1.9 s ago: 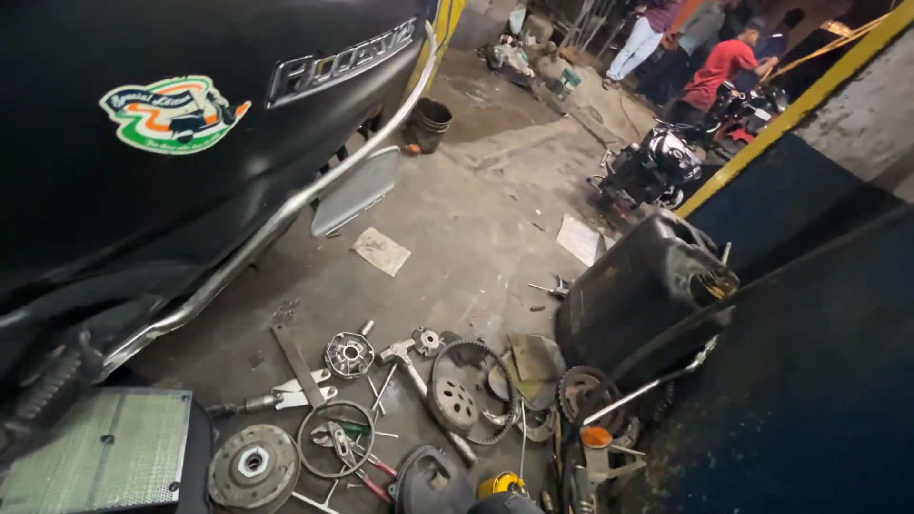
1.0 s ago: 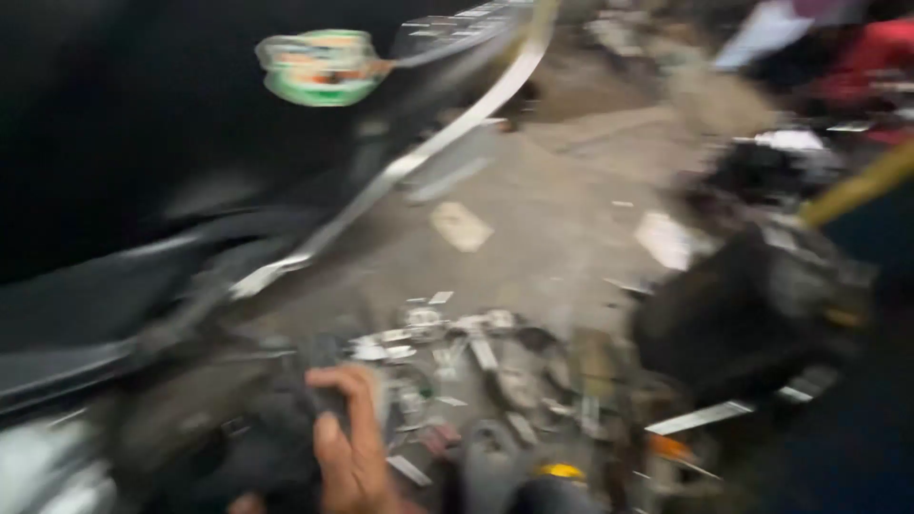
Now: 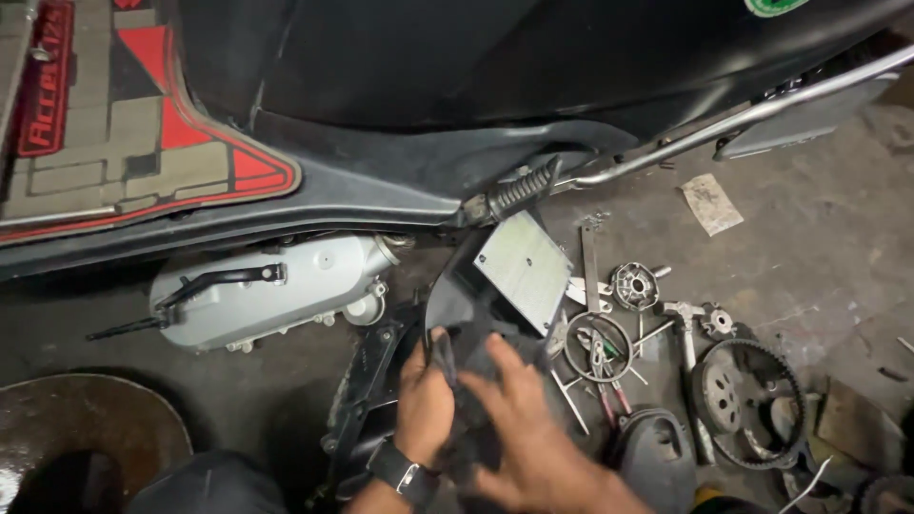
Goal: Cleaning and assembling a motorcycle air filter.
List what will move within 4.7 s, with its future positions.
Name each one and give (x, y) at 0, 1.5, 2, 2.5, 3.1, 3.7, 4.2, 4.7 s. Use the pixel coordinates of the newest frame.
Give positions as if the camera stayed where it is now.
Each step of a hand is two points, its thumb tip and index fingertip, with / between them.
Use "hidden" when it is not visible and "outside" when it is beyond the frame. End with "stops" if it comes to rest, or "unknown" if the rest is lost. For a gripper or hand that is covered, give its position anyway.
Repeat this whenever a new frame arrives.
air filter with black plastic frame: (493, 297) (527, 309) (523, 313) (503, 304) (508, 315) outside outside outside
dark cleaning rag: (478, 383) (521, 345) (510, 376) (528, 350) hidden hidden hidden outside
left hand: (437, 334)/(468, 338) (489, 355)/(498, 345) (484, 347)/(499, 358) (472, 356)/(474, 348) (429, 334)/(450, 339) (512, 307)/(521, 311) (548, 312)/(549, 314) (544, 310)/(546, 308)
right hand: (477, 448)/(477, 373) (510, 381)/(521, 364) (500, 377)/(498, 344) (525, 374)/(529, 353) (540, 375)/(554, 398) outside outside outside

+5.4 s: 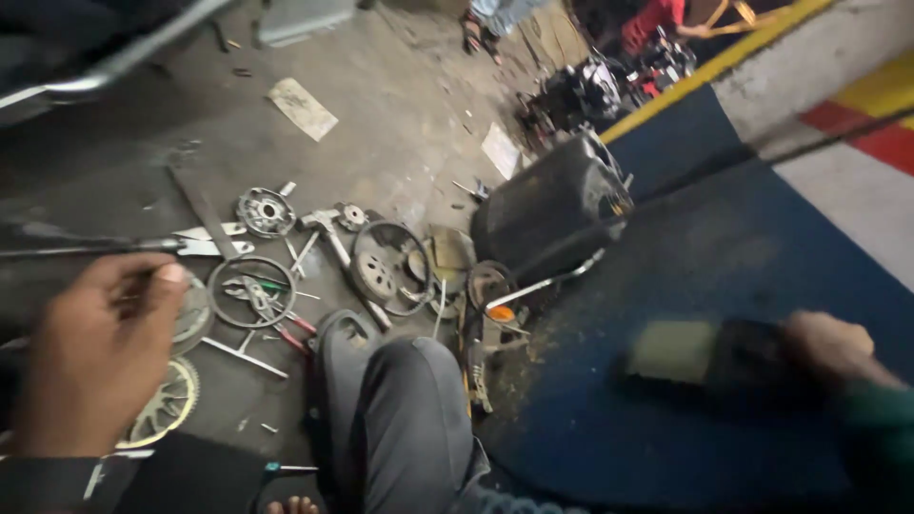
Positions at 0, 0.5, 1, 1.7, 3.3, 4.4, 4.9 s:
air filter with black plastic frame: (707, 357) (657, 263) (681, 208) (482, 219) (110, 291) (131, 237) (145, 239)
left hand: (175, 276)/(163, 271) (154, 273)/(143, 266) (174, 282)/(158, 275) (207, 272)/(215, 268) (2, 336)/(30, 305) unknown
right hand: (768, 315)/(762, 281) (736, 271)/(749, 296) (738, 234)/(738, 254) (524, 230)/(543, 204) unknown

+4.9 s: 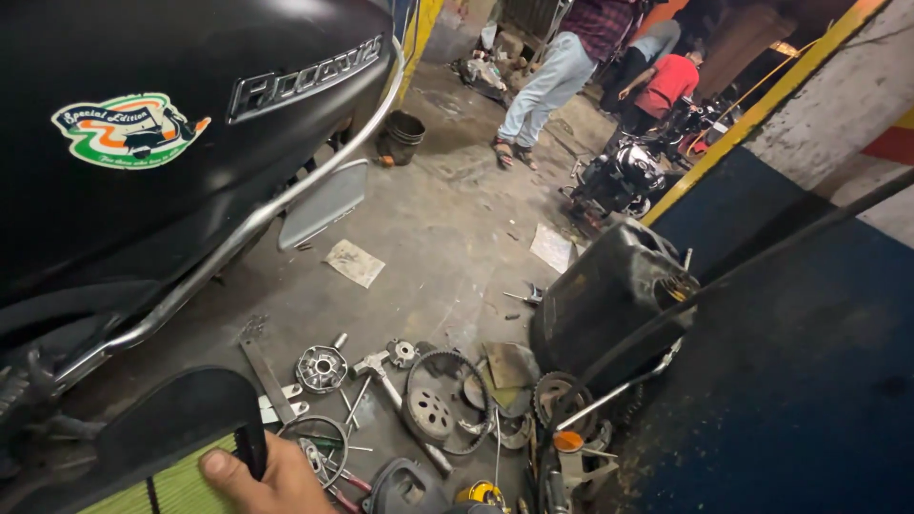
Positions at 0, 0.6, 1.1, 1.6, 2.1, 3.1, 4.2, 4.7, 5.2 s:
air filter with black plastic frame: (157, 464) outside outside hidden outside outside outside outside outside
black foam sheet: outside outside outside outside (143, 495) outside outside outside outside
right hand: (214, 456)/(196, 436) outside/(215, 492) outside outside (240, 439)/(231, 414) (192, 507)/(191, 459) outside/(137, 490) (194, 475)/(185, 459) (181, 495)/(179, 474)

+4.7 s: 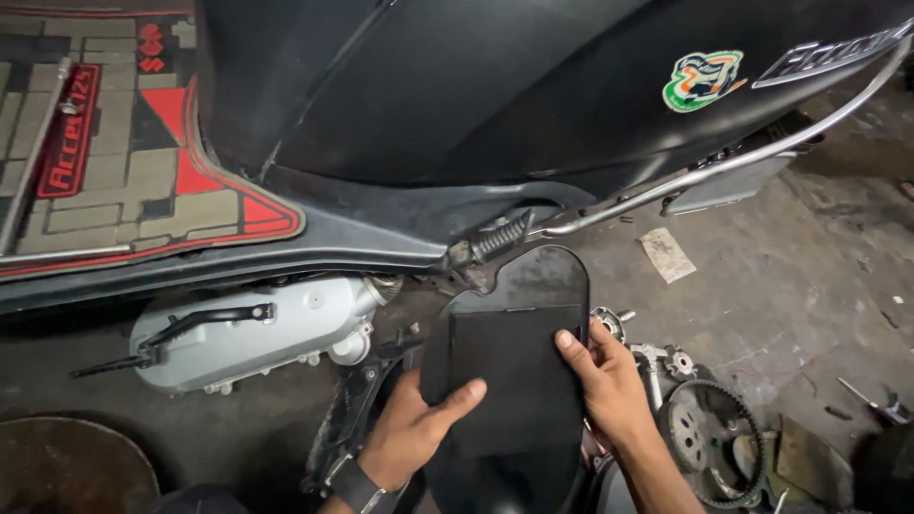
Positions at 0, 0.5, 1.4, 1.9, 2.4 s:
air filter with black plastic frame: (507, 385) (498, 402) (510, 350) (509, 353) (514, 386)
black foam sheet: (514, 378) (500, 406) (520, 332) (520, 337) (521, 385)
left hand: (482, 387)/(481, 361) (463, 351)/(444, 327) (479, 380)/(464, 336) (475, 376)/(465, 334) (488, 382)/(473, 342)
right hand: (563, 339)/(554, 325) (549, 346)/(544, 332) (554, 390)/(542, 357) (568, 359)/(555, 340) (579, 337)/(570, 328)

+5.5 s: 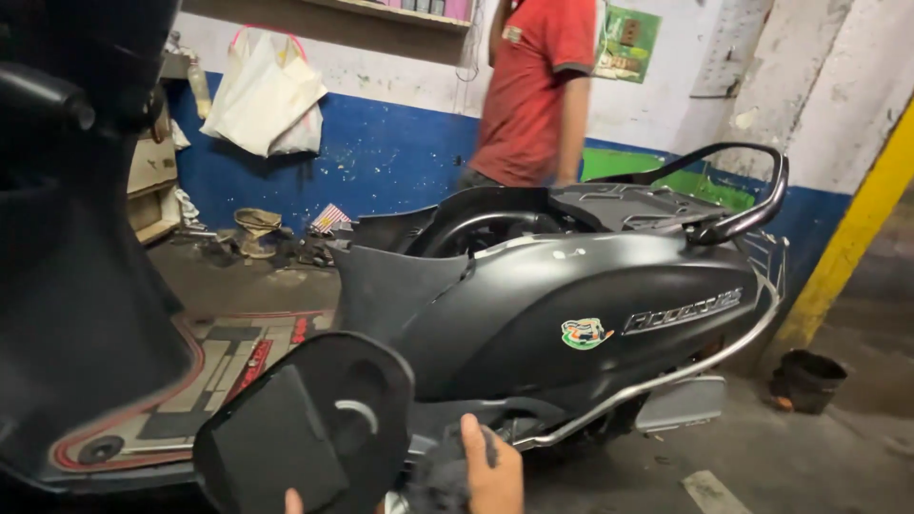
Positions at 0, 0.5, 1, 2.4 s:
air filter with black plastic frame: hidden (328, 417) (346, 427) (291, 435)
dark cleaning rag: (446, 471) (480, 469) outside (381, 454)
right hand: (463, 428)/(456, 432) (524, 422)/(501, 421) outside/(384, 502) (375, 468)/(375, 451)

